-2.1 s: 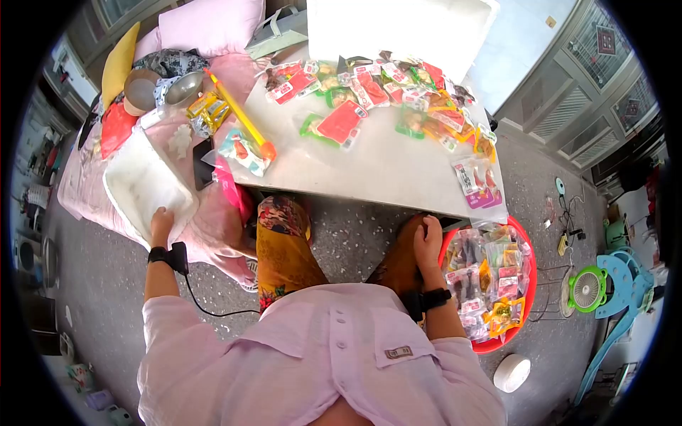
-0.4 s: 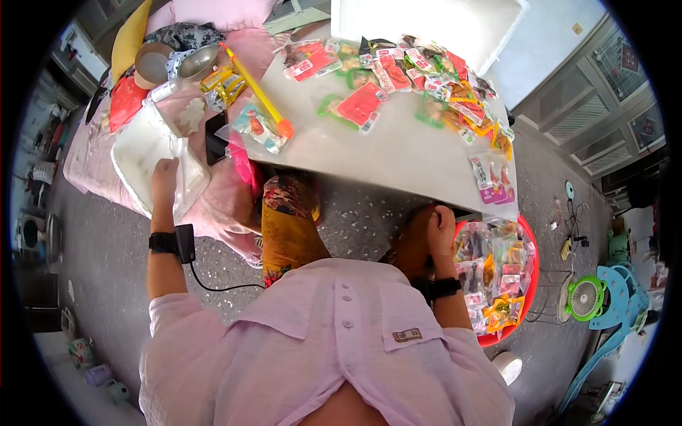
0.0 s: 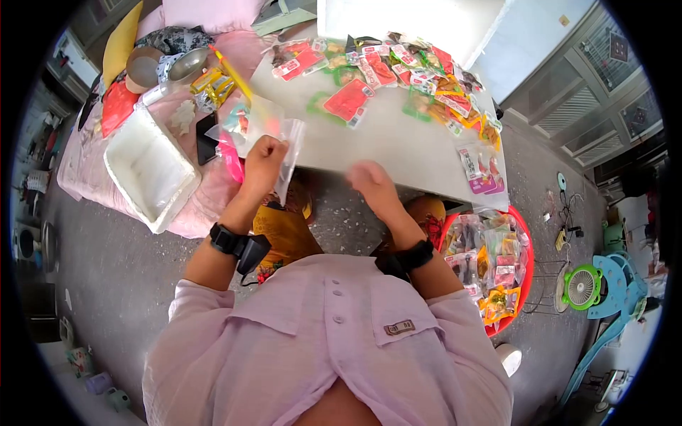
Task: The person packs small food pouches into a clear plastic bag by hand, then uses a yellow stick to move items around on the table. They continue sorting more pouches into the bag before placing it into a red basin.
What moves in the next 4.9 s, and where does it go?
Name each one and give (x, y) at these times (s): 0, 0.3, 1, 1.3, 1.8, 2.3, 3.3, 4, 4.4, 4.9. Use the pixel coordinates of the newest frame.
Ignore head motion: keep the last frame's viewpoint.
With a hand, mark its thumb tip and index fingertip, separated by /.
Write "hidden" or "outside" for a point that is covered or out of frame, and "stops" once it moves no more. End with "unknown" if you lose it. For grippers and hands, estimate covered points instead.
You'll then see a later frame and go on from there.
clear plastic zip bag: (269, 144) (335, 162) (335, 117) (331, 117) (308, 131) (316, 133) (349, 132) (335, 128) stops
red food pouch: (348, 100) (348, 100) (348, 100) (348, 100) (347, 99) (375, 111) (354, 129) (345, 125) stops
red food pouch: hidden hidden hidden hidden hidden hidden hidden hidden (455, 103) (444, 127)
left hand: (285, 143)/(281, 153) (330, 149)/(327, 157) (321, 132)/(321, 128) (329, 135)/(329, 134) (337, 149)/(334, 149) (337, 145)/(334, 146) (375, 149)/(377, 142) (358, 152)/(360, 149) (360, 151)/(361, 148) (366, 151)/(364, 137)
right hand: (353, 174)/(353, 170) (344, 163)/(340, 162) (348, 127)/(342, 129) (350, 129)/(350, 133) (361, 90)/(368, 84) (395, 112)/(394, 116) (379, 140)/(375, 142) (461, 109)/(464, 107) (465, 107)/(465, 105) (460, 122)/(460, 120)

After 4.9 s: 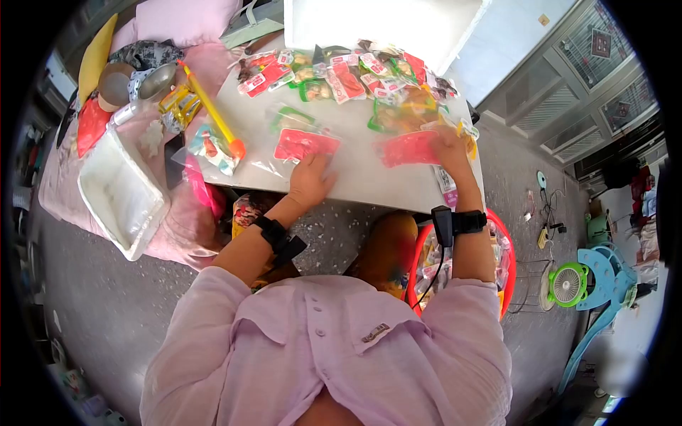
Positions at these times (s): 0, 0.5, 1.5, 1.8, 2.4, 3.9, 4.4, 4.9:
red food pouch: (411, 148) (354, 182) (362, 178) (325, 169) (287, 160) stops
red food pouch: (344, 82) (344, 82) (344, 82) (344, 82) (344, 82) (342, 188) (355, 197) (370, 185)
left hand: (332, 172)/(329, 157) (353, 185)/(359, 178) (322, 173)/(320, 170) (329, 177)/(328, 172) (324, 186)/(322, 184) (329, 176)/(339, 175) (346, 194)/(351, 187) (325, 187)/(320, 176)
right hand: (431, 136)/(431, 134) (403, 186)/(406, 175) (378, 182)/(378, 176) (348, 173)/(340, 169) (343, 169)/(344, 173) (364, 205)/(362, 204) (373, 215)/(370, 200) (386, 199)/(385, 185)

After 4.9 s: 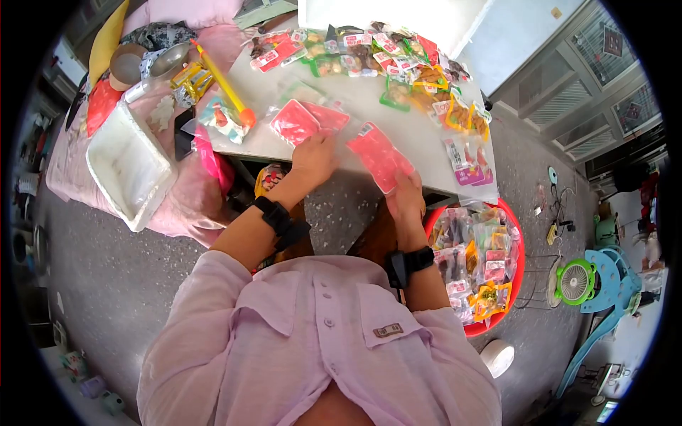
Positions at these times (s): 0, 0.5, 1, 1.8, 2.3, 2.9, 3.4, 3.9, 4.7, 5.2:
clear plastic zip bag: (306, 124) (302, 123) (302, 123) (305, 130) (306, 129) (329, 114) (328, 187) (460, 237) (454, 257) hidden
red food pouch: (380, 157) (365, 151) (346, 134) (327, 129) hidden hidden hidden hidden hidden hidden
left hand: (335, 155)/(330, 143) (325, 138)/(322, 137) (329, 150)/(329, 147) (334, 162)/(335, 157) (334, 172)/(338, 155) (302, 114)/(307, 105) (308, 148)/(320, 146) (291, 197)/(293, 190) (286, 201)/(287, 192) (294, 171)/(295, 161)
right hand: (397, 169)/(396, 156) (380, 161)/(374, 147) (360, 140)/(356, 129) (346, 141)/(340, 142) (346, 151)/(347, 138) (360, 123)/(359, 108) (357, 187)/(362, 175) (489, 249)/(489, 246) (479, 248)/(478, 247) (400, 146)/(400, 144)

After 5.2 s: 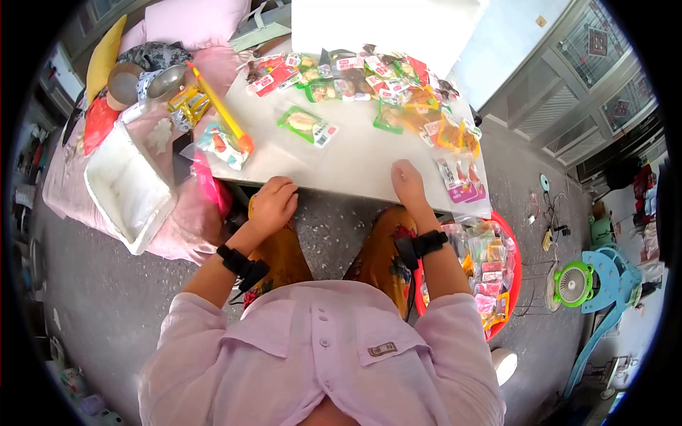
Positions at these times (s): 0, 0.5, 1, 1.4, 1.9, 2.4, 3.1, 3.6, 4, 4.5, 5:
yellow stick with orange ends: (220, 105) (220, 105) (220, 105) (220, 105) (215, 102) (243, 122) (297, 115) (330, 138) (307, 109) (345, 148) (309, 140)
red food pouch: (273, 79) (273, 79) (273, 79) (273, 79) (273, 79) (273, 79) (273, 79) (269, 91) (268, 93) (275, 99) (287, 98)
left hand: (294, 197)/(294, 188) (318, 173)/(312, 156) (318, 174)/(310, 159) (257, 139)/(248, 128) (244, 126)/(229, 110) (261, 161)/(245, 144) (284, 215)/(282, 202) (282, 215)/(281, 208) (283, 213)/(282, 208) (278, 214)/(276, 208) (278, 214)/(276, 208)
right hand: (394, 169)/(395, 167) (363, 144)/(363, 140) (350, 133)/(351, 126) (346, 149)/(348, 140) (340, 154)/(341, 144) (316, 163)/(320, 151) (311, 150)/(314, 129) (369, 196)/(370, 171) (331, 147)/(333, 130) (391, 225)/(392, 195) (347, 184)/(347, 162)

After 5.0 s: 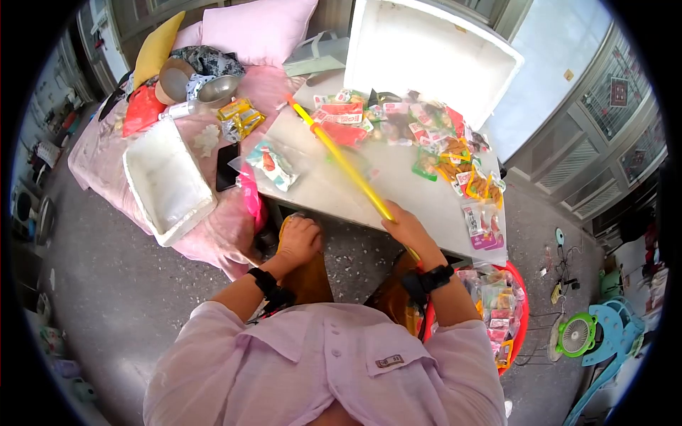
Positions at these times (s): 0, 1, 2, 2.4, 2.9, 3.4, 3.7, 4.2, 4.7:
yellow stick with orange ends: (354, 175) (406, 191) (449, 216) (490, 225) (476, 216) (457, 251) (463, 250) (482, 273) (456, 259)
red food pouch: (343, 133) (360, 149) (354, 160) stops
red food pouch: (455, 121) (455, 121) (459, 144) (460, 152) (460, 152) (444, 175) (438, 183) (438, 183) (433, 186)
bunch of orange food pouches: (484, 189) (484, 189) (484, 189) (484, 189) (484, 189) (484, 189) (484, 189) (480, 189) (460, 189)
heap of assorted food pouches: (410, 122) (412, 125) (410, 127) (412, 131) (412, 131) (420, 139) (419, 142) (409, 139) (409, 139)
left hand: (318, 237)/(317, 232) (316, 236)/(316, 229) (330, 238)/(330, 231) stops
right hand: (386, 221)/(388, 200) (430, 255)/(435, 235) (444, 280)/(453, 262) (475, 260)/(482, 247) (462, 248)/(469, 238) (433, 308)/(448, 292) (440, 304)/(454, 290) (455, 317)/(470, 304) (434, 320)/(446, 303)

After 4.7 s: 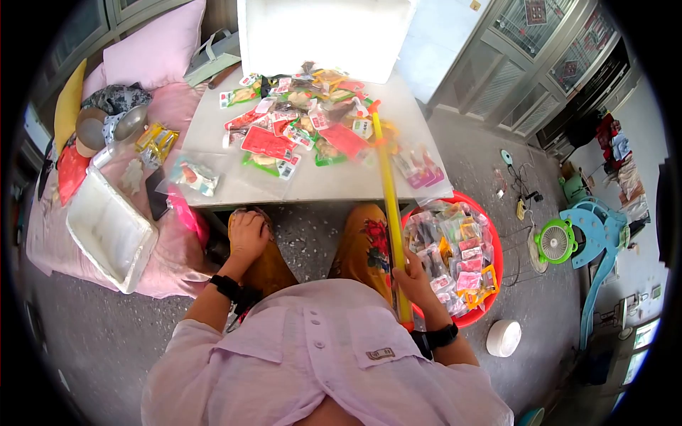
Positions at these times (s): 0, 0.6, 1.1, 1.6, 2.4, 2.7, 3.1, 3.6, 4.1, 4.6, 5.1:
yellow stick with orange ends: (390, 202) (341, 112) (364, 162) (374, 153) (195, 147) (171, 129) (175, 123) stops
left hand: (264, 226)/(262, 220) (261, 227)/(258, 221) (258, 228)/(255, 221) (259, 232)/(256, 226) (222, 178)/(224, 184) (209, 155)/(197, 150) (286, 191)/(277, 180) (290, 185)/(283, 182) stops
right hand: (395, 270)/(402, 249) (352, 146)/(351, 130) (381, 211)/(383, 192) (380, 192)/(386, 175) (285, 200)/(282, 199) (300, 182)/(298, 175) (279, 163)/(279, 158) (320, 148)/(326, 142) (335, 150)/(339, 144) (288, 119)/(287, 104) (310, 125)/(306, 120)

